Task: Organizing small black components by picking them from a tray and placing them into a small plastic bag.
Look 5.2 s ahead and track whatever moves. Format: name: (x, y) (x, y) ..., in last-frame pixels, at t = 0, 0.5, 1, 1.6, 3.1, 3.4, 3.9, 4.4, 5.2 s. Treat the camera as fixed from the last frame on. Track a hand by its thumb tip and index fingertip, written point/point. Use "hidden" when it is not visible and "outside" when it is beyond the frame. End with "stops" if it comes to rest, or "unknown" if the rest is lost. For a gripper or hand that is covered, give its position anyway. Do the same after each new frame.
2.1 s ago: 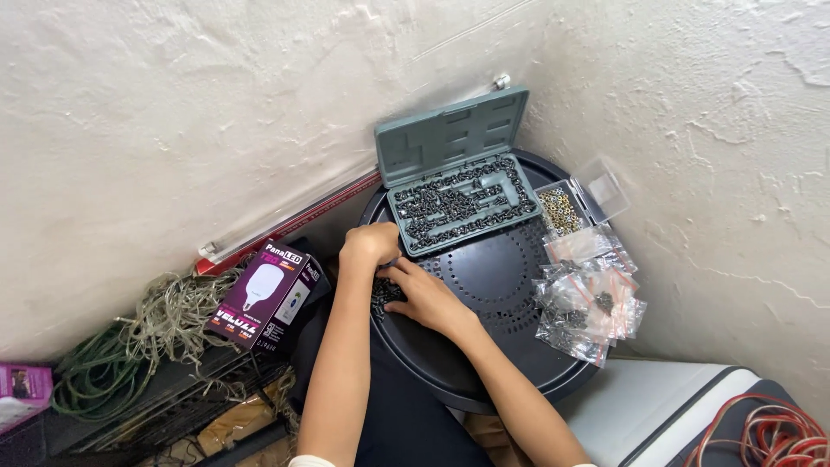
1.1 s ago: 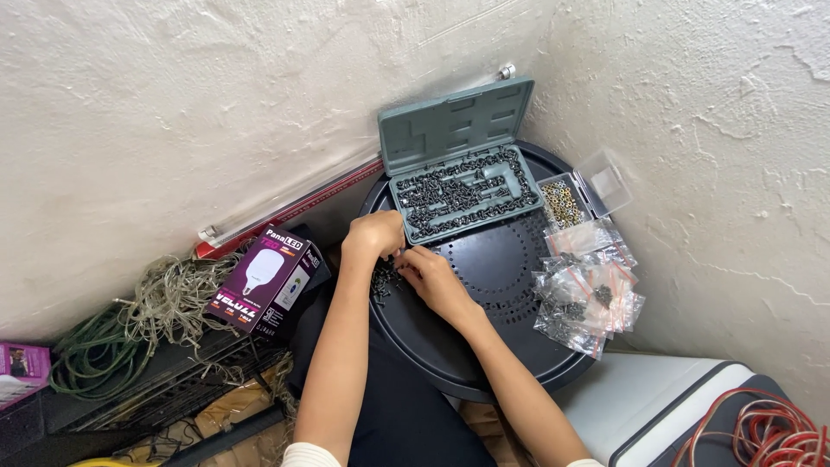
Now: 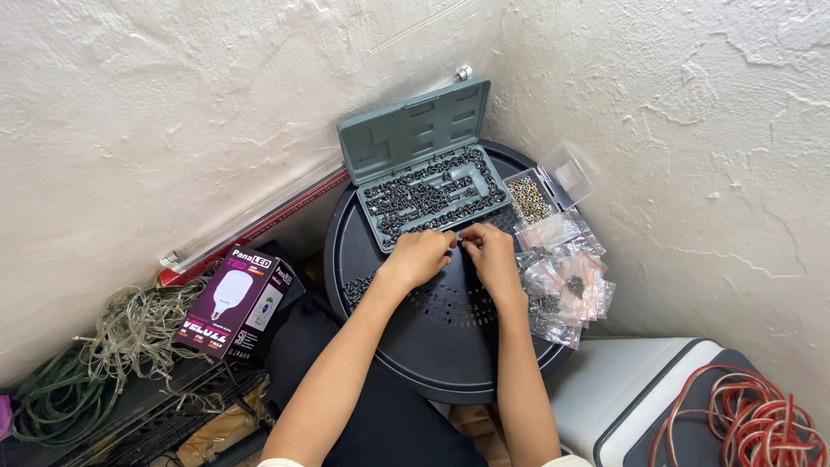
left hand: (446, 258)/(449, 246) (442, 264)/(441, 248) (428, 256)/(424, 250) (377, 250)/(367, 257) (423, 255)/(415, 260) (447, 239)/(443, 245) (459, 253)/(459, 244) (462, 252)/(464, 245) (459, 245)/(463, 242)
right hand: (464, 246)/(459, 237) (462, 253)/(454, 245) (462, 253)/(456, 235) (386, 281)/(381, 270) (429, 248)/(430, 244) (452, 243)/(453, 237) (477, 245)/(478, 240) (472, 253)/(472, 245) (473, 245)/(473, 239)

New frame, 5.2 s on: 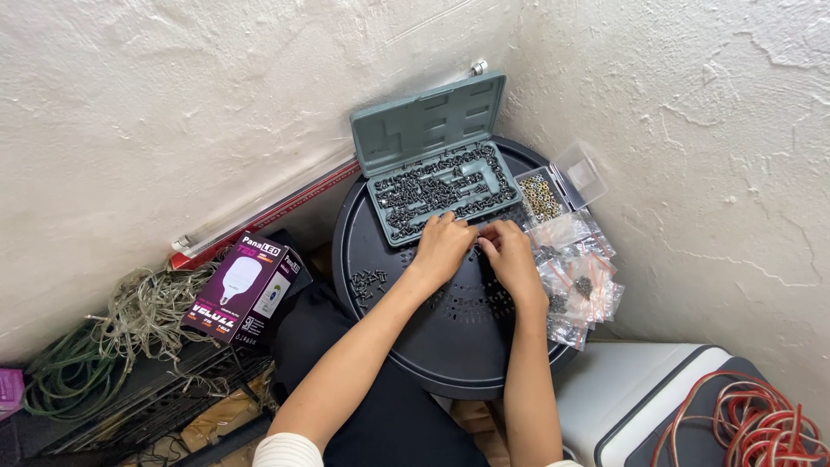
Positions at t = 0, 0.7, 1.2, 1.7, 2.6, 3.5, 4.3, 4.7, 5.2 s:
left hand: (467, 241)/(471, 237) (457, 243)/(467, 234) (476, 260)/(464, 237) (460, 249)/(462, 235) (447, 252)/(441, 252) (378, 256)/(377, 259) (381, 251)/(379, 259) (410, 253)/(404, 269) (448, 254)/(443, 244)
right hand: (481, 241)/(481, 235) (476, 255)/(475, 237) (480, 252)/(476, 241) (477, 255)/(475, 242) (473, 245)/(476, 230) (382, 285)/(388, 279) (398, 283)/(397, 277) (450, 254)/(448, 250) (462, 252)/(461, 244)

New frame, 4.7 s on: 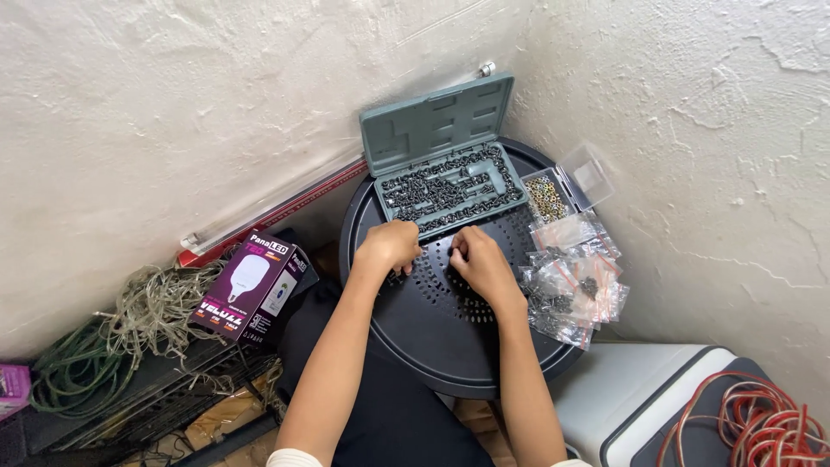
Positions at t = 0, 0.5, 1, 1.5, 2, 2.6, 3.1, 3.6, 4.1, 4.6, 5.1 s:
left hand: (416, 252)/(410, 268) (454, 253)/(449, 243) (456, 256)/(456, 241) (471, 274)/(466, 244) (475, 273)/(467, 235) (447, 251)/(436, 246) (394, 252)/(384, 255) (392, 242)/(384, 255) (418, 242)/(412, 256) (465, 236)/(467, 234) (461, 246)/(460, 244)
right hand: (456, 253)/(455, 249) (468, 251)/(467, 244) (492, 238)/(492, 236) (487, 246)/(482, 238) (483, 248)/(482, 236) (460, 240)/(456, 231) (398, 290)/(392, 273) (393, 285)/(397, 284) (418, 260)/(418, 258) (473, 238)/(476, 234) (473, 247)/(474, 242)

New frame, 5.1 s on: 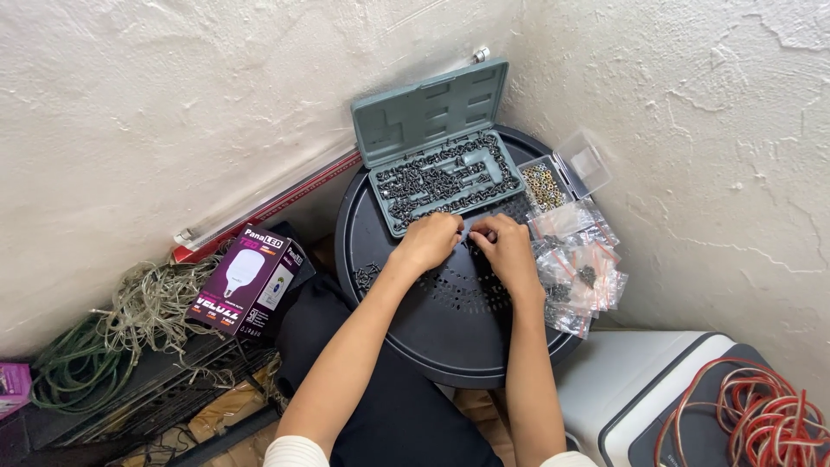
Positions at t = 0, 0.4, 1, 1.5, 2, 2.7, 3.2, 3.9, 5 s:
left hand: (457, 236)/(456, 234) (454, 236)/(454, 236) (387, 240)/(380, 248) (390, 232)/(382, 244) (393, 237)/(386, 249) (430, 237)/(423, 248) (466, 232)/(464, 226) (495, 239)/(496, 238) (489, 232)/(491, 227)
right hand: (469, 237)/(471, 232) (474, 227)/(474, 226) (398, 273)/(398, 254) (385, 284)/(393, 277) (391, 272)/(396, 271) (456, 240)/(460, 237) (490, 219)/(493, 218) (541, 237)/(560, 221) (556, 210)/(560, 209)

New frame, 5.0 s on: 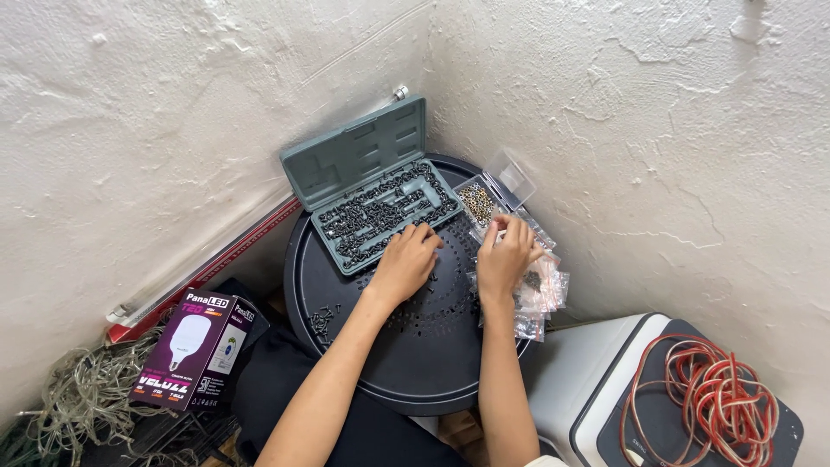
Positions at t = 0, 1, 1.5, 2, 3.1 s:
small clear plastic bag: (502, 232) (404, 220) (369, 203) (433, 251) (442, 252)
left hand: (434, 254)/(435, 250) (403, 224)/(402, 228) (369, 201)/(373, 209) (432, 246)/(427, 254) (438, 242)/(431, 252)
right hand: (492, 224)/(495, 223) (411, 229)/(403, 216) (378, 207)/(369, 195) (437, 264)/(438, 250) (441, 257)/(439, 253)

